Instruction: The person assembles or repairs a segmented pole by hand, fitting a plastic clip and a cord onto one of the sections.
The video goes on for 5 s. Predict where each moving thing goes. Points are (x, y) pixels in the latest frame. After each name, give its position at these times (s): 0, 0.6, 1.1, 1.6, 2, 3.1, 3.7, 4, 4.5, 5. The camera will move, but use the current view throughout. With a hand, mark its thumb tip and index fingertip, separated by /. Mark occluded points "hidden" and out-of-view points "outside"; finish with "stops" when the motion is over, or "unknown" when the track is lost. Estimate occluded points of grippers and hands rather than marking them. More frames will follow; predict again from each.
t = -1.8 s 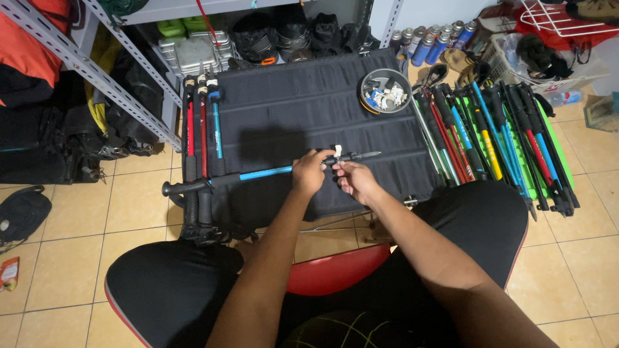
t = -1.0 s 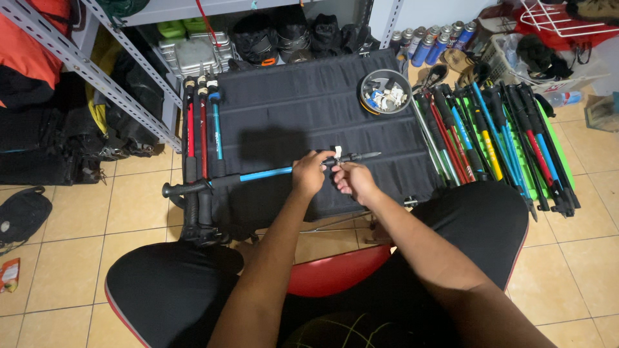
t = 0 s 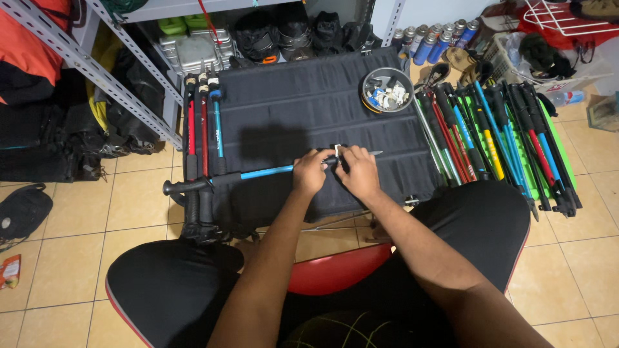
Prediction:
left hand: (325, 165)/(333, 152) (324, 165)/(333, 153) (324, 165)/(334, 153) (324, 164)/(334, 156) (325, 163)/(333, 158) (321, 165)/(325, 154) (323, 172)/(333, 160) (321, 169)/(330, 163) (319, 168)/(327, 164) (312, 171)/(319, 160)
right hand: (339, 166)/(338, 151) (338, 166)/(342, 151) (338, 167)/(342, 152) (339, 171)/(340, 152) (341, 168)/(337, 149) (342, 173)/(345, 155) (345, 171)/(347, 163) (340, 176)/(337, 163) (339, 177)/(340, 165) (348, 169)/(347, 161)

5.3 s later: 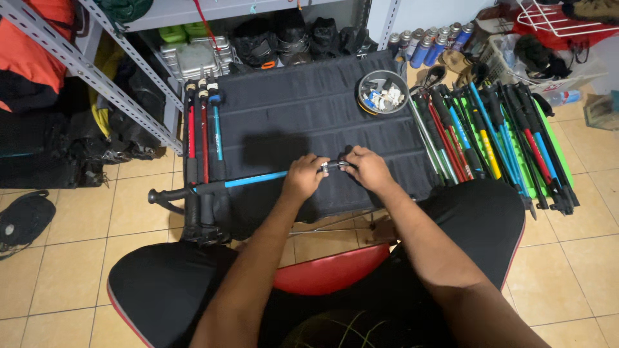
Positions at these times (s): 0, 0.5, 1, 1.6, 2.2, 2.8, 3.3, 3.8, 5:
white plastic lever clip: hidden hidden hidden hidden hidden hidden hidden (388, 93) (350, 146)
left hand: (324, 175)/(327, 161) (331, 170)/(334, 160) (331, 169)/(332, 159) (329, 169)/(331, 158) (329, 168)/(331, 159) (329, 168)/(331, 158) (328, 169)/(332, 158) (329, 169)/(332, 157) (338, 187)/(340, 184)
right hand: (345, 169)/(345, 163) (344, 170)/(346, 162) (391, 115)/(391, 110) (383, 103)/(385, 99) (399, 77)/(399, 81) (388, 95)/(387, 91) (395, 95)/(399, 98) (387, 93)/(390, 96) (349, 146)/(347, 141)

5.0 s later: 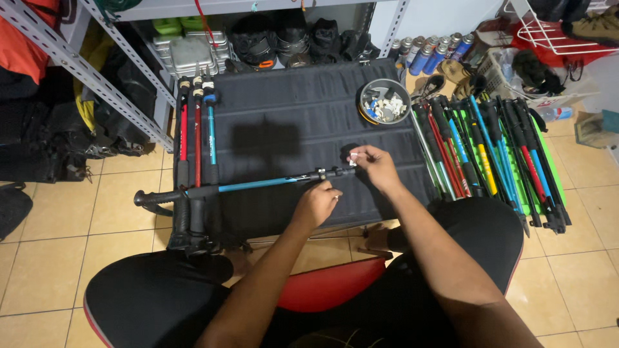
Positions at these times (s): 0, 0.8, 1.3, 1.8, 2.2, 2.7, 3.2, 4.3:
white plastic lever clip: (353, 158) (343, 160) (339, 166) stops
small metal thumb nut: (336, 197) (334, 200) (334, 200) (334, 200) (338, 191) (343, 180) stops
left hand: (338, 200)/(341, 196) (328, 183)/(335, 171) (328, 183)/(334, 162) (331, 179)/(335, 166) (331, 178)/(337, 167) (334, 177)/(337, 168) (335, 171)/(338, 167) (335, 170)/(337, 167)
right hand: (351, 157)/(349, 152) (345, 163)/(343, 158) (340, 166)/(337, 160) (337, 188)/(339, 181) (339, 193)/(339, 184) (340, 184)/(341, 177) stops

